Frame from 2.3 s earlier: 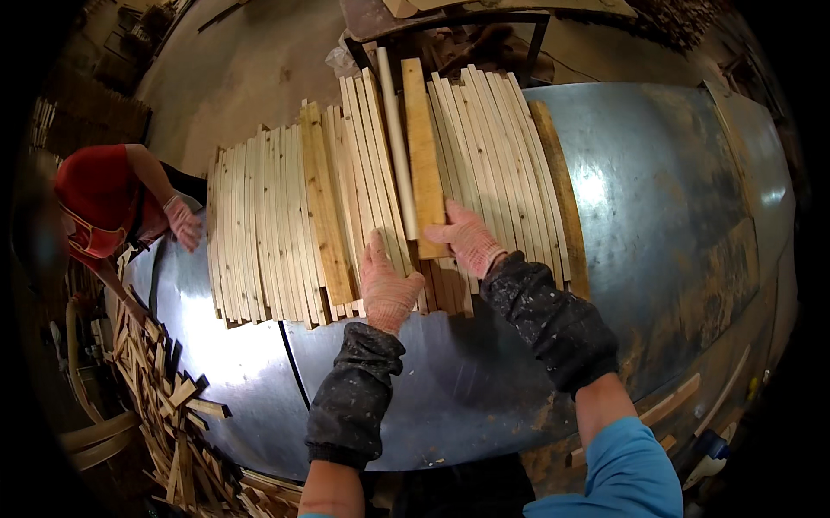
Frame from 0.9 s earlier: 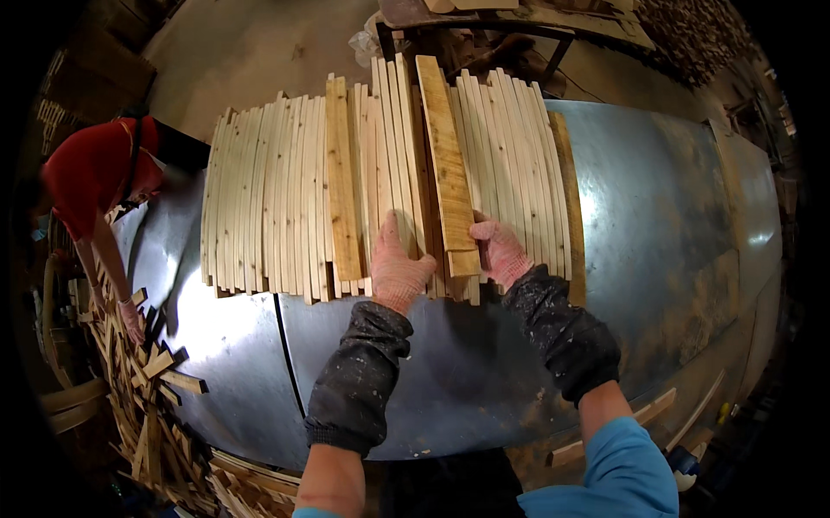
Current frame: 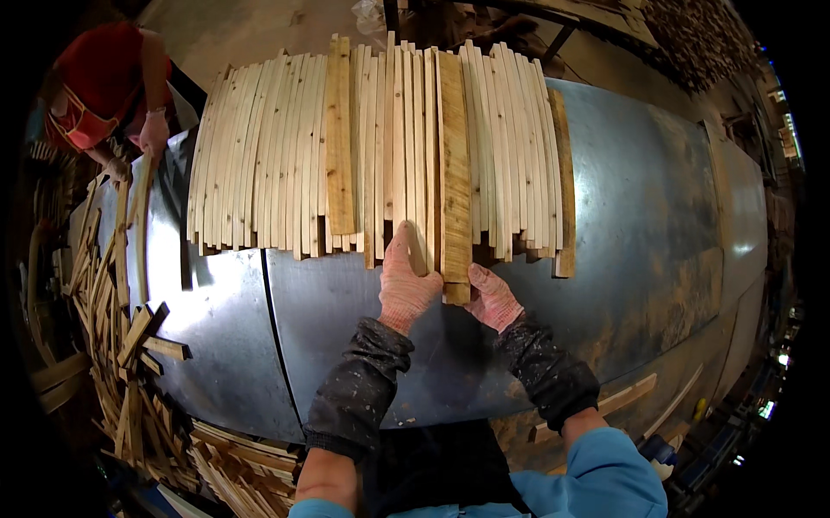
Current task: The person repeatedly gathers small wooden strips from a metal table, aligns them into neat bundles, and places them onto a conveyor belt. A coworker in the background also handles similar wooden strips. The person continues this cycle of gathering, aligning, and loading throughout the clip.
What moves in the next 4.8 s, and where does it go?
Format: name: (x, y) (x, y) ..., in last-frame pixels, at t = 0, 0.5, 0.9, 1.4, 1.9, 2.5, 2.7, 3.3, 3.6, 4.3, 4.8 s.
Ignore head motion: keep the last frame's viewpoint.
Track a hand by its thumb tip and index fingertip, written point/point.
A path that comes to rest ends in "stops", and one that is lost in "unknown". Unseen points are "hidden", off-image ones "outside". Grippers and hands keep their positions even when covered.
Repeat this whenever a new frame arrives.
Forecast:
small bundle of pale wooden strips: (431, 158) (442, 154) (445, 155) (446, 153) (448, 229) (580, 477) (594, 504) (582, 498) (589, 507) stops
left hand: (435, 273)/(404, 225) (449, 273)/(416, 225) (445, 267)/(409, 229) (436, 240)/(398, 214) (435, 307)/(401, 258) (494, 478)/(505, 430) (512, 501)/(536, 463) (523, 509)/(535, 485) (550, 496)/(567, 476) (542, 466)/(562, 441) (552, 480)/(572, 455)
right hand: (474, 264)/(454, 265) (475, 266)/(484, 262) (470, 257)/(479, 239) (443, 209)/(463, 204) (431, 261)/(456, 250) (519, 455)/(536, 442) (543, 488)/(549, 482) (540, 493)/(544, 497) (549, 493)/(559, 496) (547, 475)/(551, 466) (552, 491)/(555, 490)

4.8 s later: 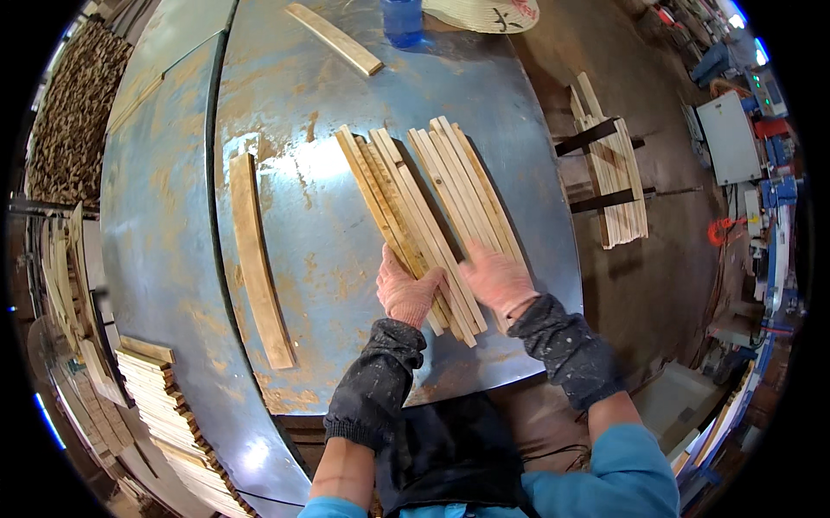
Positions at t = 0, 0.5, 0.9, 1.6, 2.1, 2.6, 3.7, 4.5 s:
small bundle of pale wooden strips: (468, 207) (473, 235) (413, 226) (413, 226) hidden hidden hidden hidden
small bundle of yellowish wooden strips: (409, 227) (432, 223) (391, 207) (391, 207) hidden hidden hidden hidden
wide batch of wooden strips: (153, 392) (153, 392) (153, 392) (153, 392) (151, 397) (151, 399) (169, 413) outside
left hand: (438, 272)/(384, 248) (461, 288)/(440, 263) (340, 419)/(336, 408) (254, 452)/(257, 449) (204, 430)/(213, 442) (208, 429)/(217, 434) (204, 432)/(213, 431) outside
right hand: (468, 260)/(484, 240) (520, 233)/(529, 219) (361, 314)/(360, 285) (208, 363)/(205, 345) (170, 343)/(168, 329) (157, 356)/(155, 338) (166, 369)/(168, 348) outside/(230, 505)

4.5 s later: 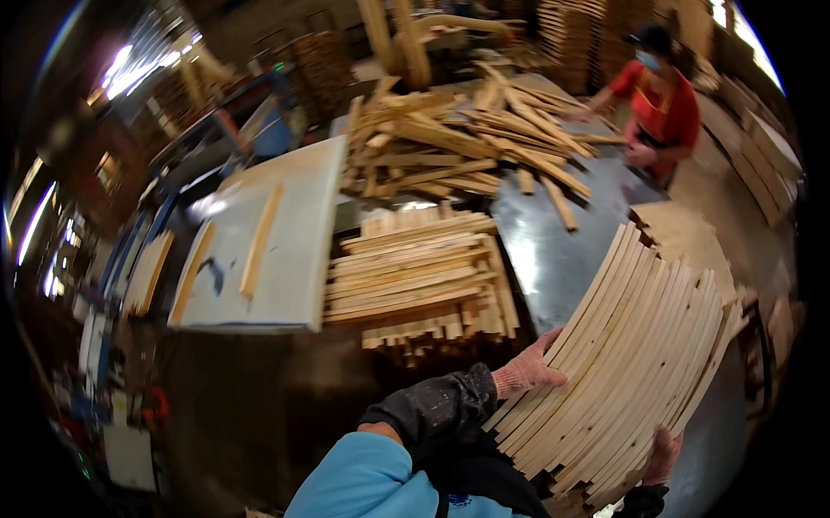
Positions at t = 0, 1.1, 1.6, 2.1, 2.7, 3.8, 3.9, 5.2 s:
wide batch of wooden strips: (616, 369) (200, 294) (163, 274) (183, 272) (184, 270) (182, 267) stops
left hand: (564, 380)/(565, 329) (170, 335)/(172, 324) (139, 297)/(143, 291) (158, 283)/(163, 278) (158, 268)/(159, 268) (179, 281)/(181, 264) (180, 281)/(181, 264) (123, 286)/(114, 281)
right hand: (663, 430)/(673, 406) (223, 272)/(236, 251) (171, 255)/(182, 242) (180, 262)/(190, 252) (187, 269)/(203, 258) (192, 255)/(203, 239) (192, 255)/(202, 238) (203, 264)/(205, 242)

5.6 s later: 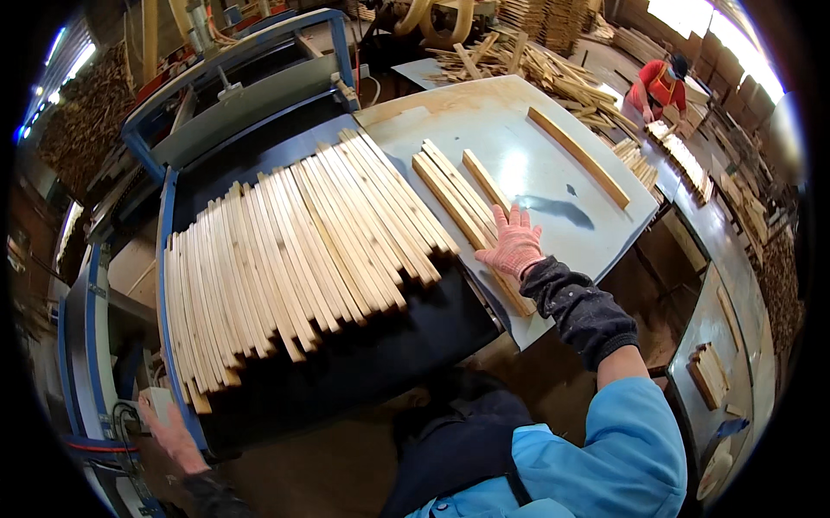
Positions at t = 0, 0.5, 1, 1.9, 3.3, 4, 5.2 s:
bunch of a few wooden strips: (467, 220) (483, 217) (491, 221) hidden hidden hidden hidden
wide batch of knotty wooden strips: hidden hidden hidden (693, 176) (693, 176) (698, 178) (704, 190)
yellowish wooden strip: hidden hidden hidden (732, 181) (711, 173) (708, 174) (697, 216)
left hand: (168, 407)/(143, 399) (351, 432)/(336, 407) (489, 393)/(479, 369) (670, 270)/(664, 268) (678, 175)/(667, 171) (673, 172)/(664, 166) (687, 198)/(679, 192)
right hand: (484, 253)/(502, 204) (511, 251)/(523, 208) (517, 242)/(533, 200) (667, 301)/(664, 302) (693, 190)/(697, 191) (698, 192)/(701, 193) (707, 225)/(709, 234)

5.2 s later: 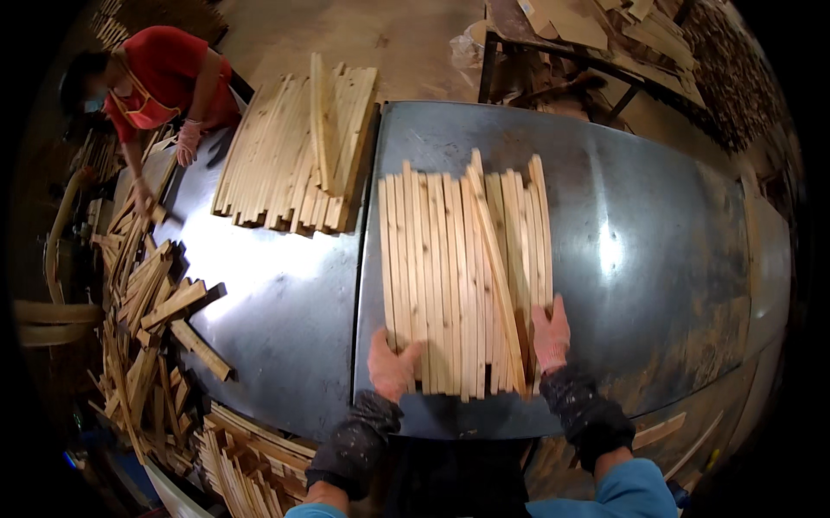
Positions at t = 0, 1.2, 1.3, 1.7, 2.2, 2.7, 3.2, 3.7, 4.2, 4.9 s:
wide batch of knotty wooden strips: (464, 278) (367, 469) (367, 469) (367, 469) (426, 386) (428, 391) (396, 434) outside hidden hidden
yellowish wooden strip: (499, 275) (329, 507) (317, 506) (285, 504) stops
left hand: (417, 344)/(389, 331) (374, 490)/(371, 480) (362, 494)/(359, 484) (301, 503)/(303, 500) (367, 418)/(342, 399) (386, 398)/(373, 380) (376, 437)/(364, 414) outside outside unknown
right hand: (536, 307)/(556, 296) (340, 499)/(322, 500) (323, 501)/(308, 503) (299, 503)/(282, 498) (500, 368)/(525, 346) (491, 376)/(511, 347) (485, 394)/(492, 363) outside/(301, 514) outside outside

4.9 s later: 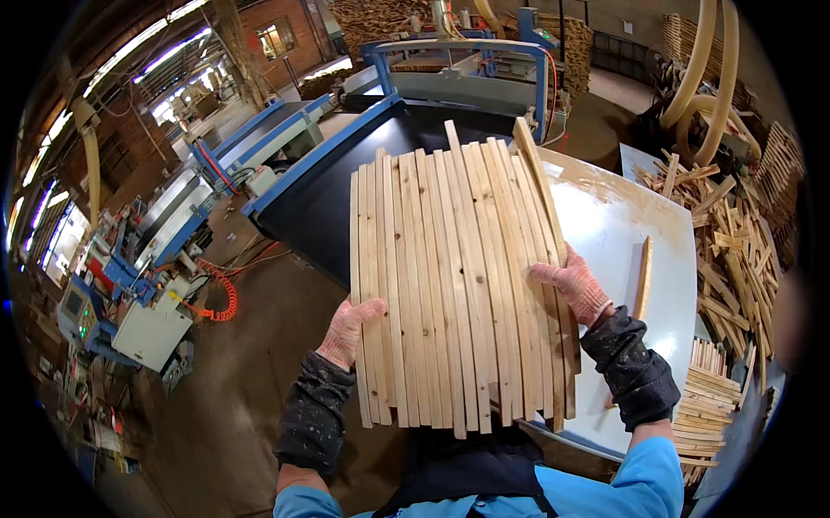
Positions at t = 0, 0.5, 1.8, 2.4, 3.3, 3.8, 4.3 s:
bunch of a few wooden strips: (509, 270) (509, 270) (513, 261) (400, 212) (372, 190) (372, 190) hidden
wide batch of knotty wooden strips: (460, 285) (355, 209) (302, 164) (299, 163) (359, 178) (359, 178) hidden
tan wooden strip: (642, 285) (642, 285) (642, 285) (642, 285) (642, 285) (650, 310) (649, 264)
left hand: (382, 303)/(388, 292) (343, 229)/(351, 227) (340, 229)/(340, 201) (336, 227)/(330, 200) (426, 300)/(437, 280) (567, 370)/(581, 347) (615, 372)/(635, 342)
right hand: (535, 271)/(544, 242) (423, 233)/(443, 225) (517, 275)/(558, 254) (401, 218)/(434, 204) (581, 349)/(611, 340) (632, 377)/(637, 371) (644, 309)/(645, 296)

